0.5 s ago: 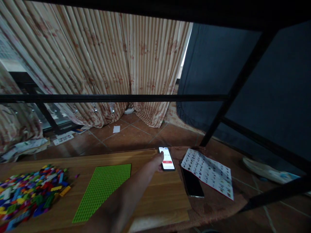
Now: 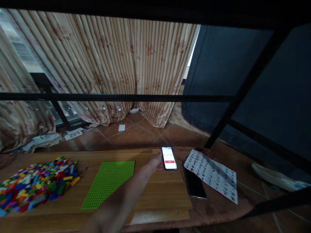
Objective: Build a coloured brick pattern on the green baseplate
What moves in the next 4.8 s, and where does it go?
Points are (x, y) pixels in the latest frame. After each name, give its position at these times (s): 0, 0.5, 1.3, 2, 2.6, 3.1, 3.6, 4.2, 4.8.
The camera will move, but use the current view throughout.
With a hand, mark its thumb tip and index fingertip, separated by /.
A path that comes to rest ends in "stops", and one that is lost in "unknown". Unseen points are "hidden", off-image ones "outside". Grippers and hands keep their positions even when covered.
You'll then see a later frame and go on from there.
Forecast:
golden yellow brick: (75, 181) (75, 181) (75, 181) (81, 187) (80, 205) (102, 186) (104, 178) (100, 182) (102, 182)

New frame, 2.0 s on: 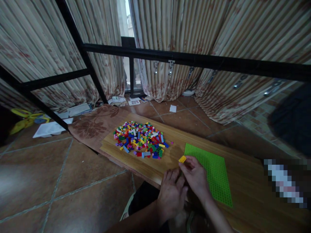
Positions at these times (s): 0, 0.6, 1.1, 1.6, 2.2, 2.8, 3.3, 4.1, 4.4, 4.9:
golden yellow brick: (182, 159) (192, 178) (204, 169) (198, 160) (195, 163) (196, 163) (196, 163) (196, 159) stops
left hand: (186, 188)/(188, 175) (191, 178)/(193, 176) (194, 170)/(193, 161) (190, 170)/(193, 156) (190, 173)/(192, 156) (192, 172)/(196, 163) (191, 172)/(196, 163) (190, 172)/(193, 156) stops
right hand: (180, 162)/(182, 158) (195, 184)/(192, 176) (205, 172)/(202, 168) (201, 162)/(196, 160) (199, 165)/(193, 163) (197, 164)/(193, 168) (198, 165)/(193, 163) (199, 160)/(195, 159) (197, 161)/(193, 160) (197, 162)/(193, 161)

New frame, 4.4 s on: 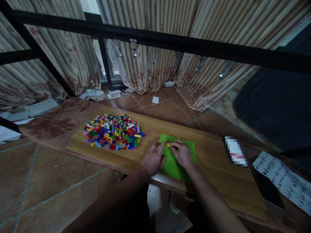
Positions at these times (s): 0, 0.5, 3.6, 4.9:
left hand: (164, 158)/(166, 143) (165, 158)/(166, 144) (169, 156)/(170, 147) (166, 156)/(173, 146)
right hand: (170, 146)/(167, 146) (170, 147)/(167, 147) (173, 139)/(174, 138) (177, 149)/(174, 151)

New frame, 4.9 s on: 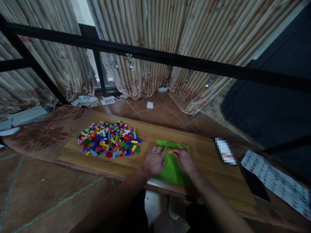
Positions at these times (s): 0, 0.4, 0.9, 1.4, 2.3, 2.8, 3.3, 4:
dark green brick: (137, 150) (137, 150) (137, 150) (137, 150) (159, 158) (182, 157) (178, 153) (178, 153)
left hand: (163, 161)/(169, 150) (165, 161)/(169, 151) (166, 159)/(170, 150) (158, 163)/(163, 150) (132, 170)/(137, 161) (154, 163)/(159, 155) (160, 160)/(165, 152) (169, 158)/(175, 152)
right hand: (173, 153)/(170, 155) (173, 153)/(170, 155) (173, 153)/(170, 155) (176, 151)/(173, 148) (159, 162)/(161, 155) (185, 163)/(180, 153) (181, 156)/(178, 154) (179, 155)/(176, 155)

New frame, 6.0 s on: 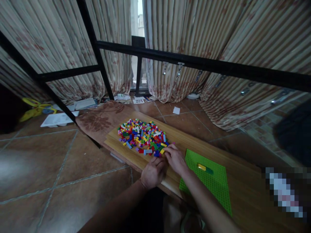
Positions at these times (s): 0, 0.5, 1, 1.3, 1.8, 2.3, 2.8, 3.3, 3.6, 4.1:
light yellow brick: (164, 145) (164, 145) (164, 146) (169, 149) (198, 178) (201, 180) (196, 165) (195, 162) stops
left hand: (164, 170)/(168, 167) (164, 169)/(167, 169) (164, 169)/(166, 169) (164, 168)/(167, 167) (163, 165)/(167, 164) (200, 186)/(205, 173) (193, 168)/(198, 163) (195, 165)/(195, 160) (197, 165)/(191, 158) (193, 162)/(196, 162)
right hand: (167, 153)/(161, 150) (169, 152)/(166, 152) (164, 147)/(163, 147) (169, 149)/(167, 149) (201, 179)/(198, 174) (204, 180)/(203, 177) (221, 186)/(216, 183) (229, 185)/(224, 183) (228, 185)/(224, 183) (215, 172)/(210, 164)

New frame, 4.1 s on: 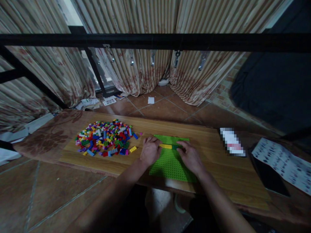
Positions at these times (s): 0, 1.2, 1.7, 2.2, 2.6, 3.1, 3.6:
right hand: (178, 149)/(175, 143) (172, 147)/(169, 147) (172, 147)/(169, 147) (172, 149)/(169, 146) (171, 148)/(168, 146) (170, 148)/(168, 147) (176, 147)/(175, 141)

